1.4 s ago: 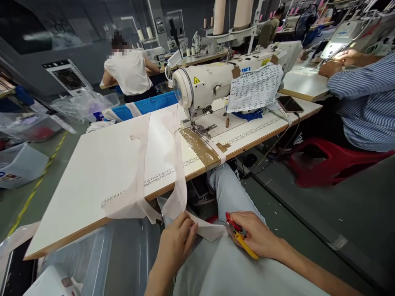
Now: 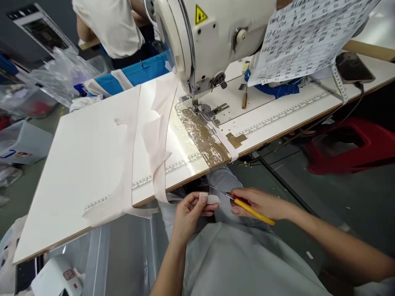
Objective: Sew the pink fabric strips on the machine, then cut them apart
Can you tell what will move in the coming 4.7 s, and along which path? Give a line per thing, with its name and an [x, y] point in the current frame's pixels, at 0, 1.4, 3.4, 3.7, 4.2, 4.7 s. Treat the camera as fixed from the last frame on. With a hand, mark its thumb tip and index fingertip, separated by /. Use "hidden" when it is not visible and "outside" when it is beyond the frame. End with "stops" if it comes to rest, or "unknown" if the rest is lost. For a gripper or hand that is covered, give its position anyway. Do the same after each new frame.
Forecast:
red and yellow scissors: [243, 205] [240, 207] [264, 217] [231, 215] [225, 215] [222, 214]
chain of sewn pink fabric strips: [158, 160] [162, 159] [175, 167] [178, 171] stops
left hand: [209, 197]/[208, 200] [220, 201]/[217, 210] [189, 219]/[193, 220] [192, 221]/[197, 223] [193, 221]/[197, 225] [192, 217]/[195, 222]
right hand: [230, 211]/[244, 207] [232, 211]/[245, 206] [249, 221]/[256, 221] [222, 227]/[236, 214] [219, 222]/[230, 212] [214, 222]/[225, 212]

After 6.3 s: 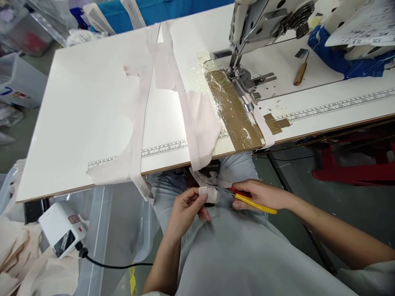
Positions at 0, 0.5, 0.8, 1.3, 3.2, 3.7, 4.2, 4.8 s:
red and yellow scissors: [244, 198] [240, 199] [238, 199] [235, 199] hidden hidden [335, 206] [233, 193]
chain of sewn pink fabric strips: [195, 128] [196, 128] [195, 128] [195, 127] [179, 147] [170, 150] [181, 143] [182, 137]
left hand: [209, 194]/[210, 200] [207, 192]/[206, 197] [208, 194]/[207, 198] [209, 195]/[206, 200] [178, 189]/[180, 193] [158, 195]/[162, 197] [192, 192]/[194, 197] [192, 196]/[195, 201]

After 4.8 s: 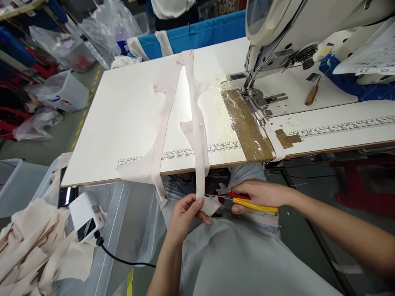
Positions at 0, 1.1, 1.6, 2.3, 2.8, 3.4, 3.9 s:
red and yellow scissors: [243, 201] [230, 200] [249, 213] [256, 209] [247, 208] [243, 207] [241, 208]
chain of sewn pink fabric strips: [199, 145] [197, 143] [198, 142] [174, 145] stops
left hand: [204, 198]/[206, 205] [201, 196]/[203, 207] [199, 177]/[200, 182] [216, 198]/[216, 199] [214, 194]/[213, 200] [212, 195]/[213, 201] [215, 199]/[214, 207]
right hand: [230, 210]/[247, 201] [221, 205]/[237, 200] [236, 213]/[258, 210] [239, 210]/[260, 208] [231, 213]/[248, 209] stops

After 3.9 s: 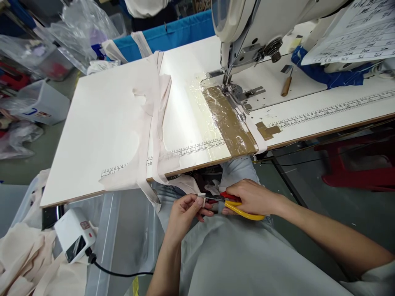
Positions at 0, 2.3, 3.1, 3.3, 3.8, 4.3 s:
red and yellow scissors: [232, 204] [288, 216] [229, 204] [228, 205] [228, 202] [231, 201]
chain of sewn pink fabric strips: [159, 146] [186, 134] [188, 144] [188, 145] [190, 143] [189, 134]
left hand: [205, 198]/[206, 206] [195, 197]/[199, 195] [194, 201]/[198, 205] [194, 202]/[197, 207] [197, 198]/[200, 205] [185, 190]/[184, 186]
right hand: [222, 211]/[239, 204] [268, 208]/[279, 215] [217, 215]/[234, 207] [217, 214]/[233, 205] [219, 208]/[233, 203] [222, 206]/[236, 202]

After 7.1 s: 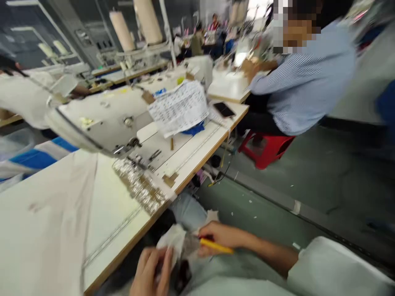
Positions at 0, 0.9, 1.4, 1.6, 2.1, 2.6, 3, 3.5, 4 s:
red and yellow scissors: [211, 244] [197, 242] [191, 246] [191, 247] [190, 250] [177, 251] [186, 246] hidden hidden
chain of sewn pink fabric strips: [77, 226] [78, 245] [82, 244] [84, 246] [84, 243] [80, 245] [78, 246] [86, 260] [114, 234]
right hand: [197, 260]/[210, 249] [189, 259]/[201, 242] [184, 264]/[194, 244] [184, 259]/[195, 245] [182, 263]/[194, 247] [166, 265]/[180, 251] [169, 253]/[177, 252] unknown

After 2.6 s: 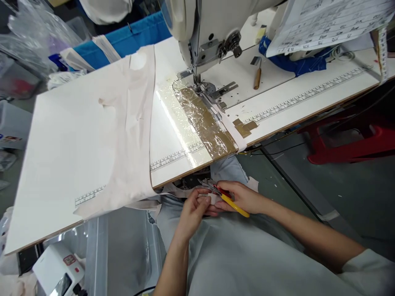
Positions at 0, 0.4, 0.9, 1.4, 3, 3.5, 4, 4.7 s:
red and yellow scissors: [227, 199] [246, 203] hidden hidden [223, 210] [241, 209] [252, 208] [232, 207]
chain of sewn pink fabric strips: [142, 152] [141, 152] [144, 164] [168, 156] [166, 149] [166, 149] [144, 150] [147, 154]
left hand: [216, 198]/[214, 197] [156, 157]/[154, 149] [131, 150]/[135, 156] [191, 214]/[196, 215] [178, 204]/[174, 196] unknown
right hand: [216, 204]/[228, 200] [227, 200]/[229, 201] unknown

